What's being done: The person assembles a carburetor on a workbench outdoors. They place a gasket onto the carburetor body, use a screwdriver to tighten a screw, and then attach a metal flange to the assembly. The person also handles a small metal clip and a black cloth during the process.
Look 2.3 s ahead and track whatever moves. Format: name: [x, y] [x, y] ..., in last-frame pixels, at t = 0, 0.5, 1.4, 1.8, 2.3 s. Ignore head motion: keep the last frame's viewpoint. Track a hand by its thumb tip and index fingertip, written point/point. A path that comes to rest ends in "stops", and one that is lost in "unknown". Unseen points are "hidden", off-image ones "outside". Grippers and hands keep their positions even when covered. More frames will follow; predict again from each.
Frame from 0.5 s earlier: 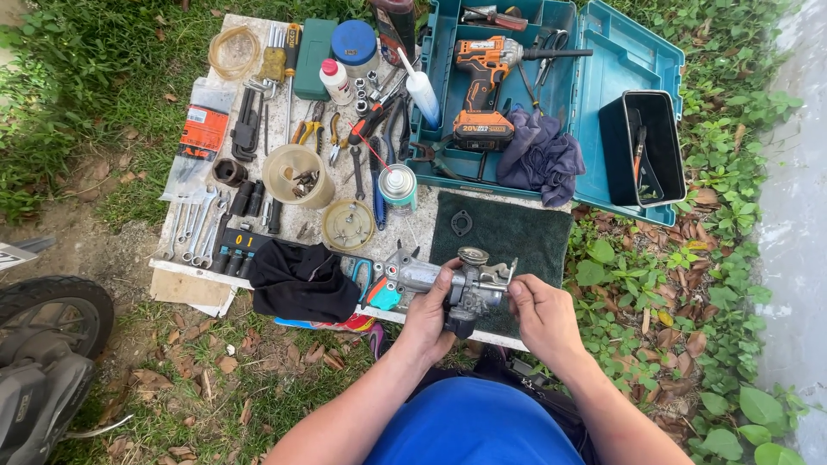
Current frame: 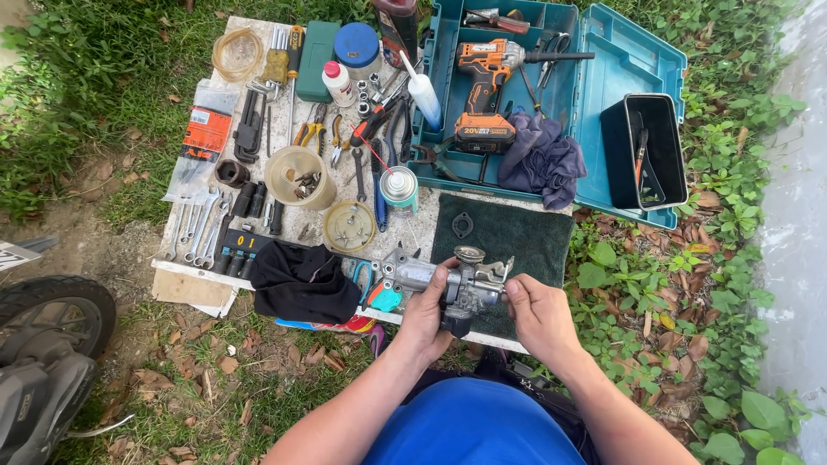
right hand: [511, 282]/[502, 303] [505, 279]/[494, 301] [505, 287]/[509, 286] stops

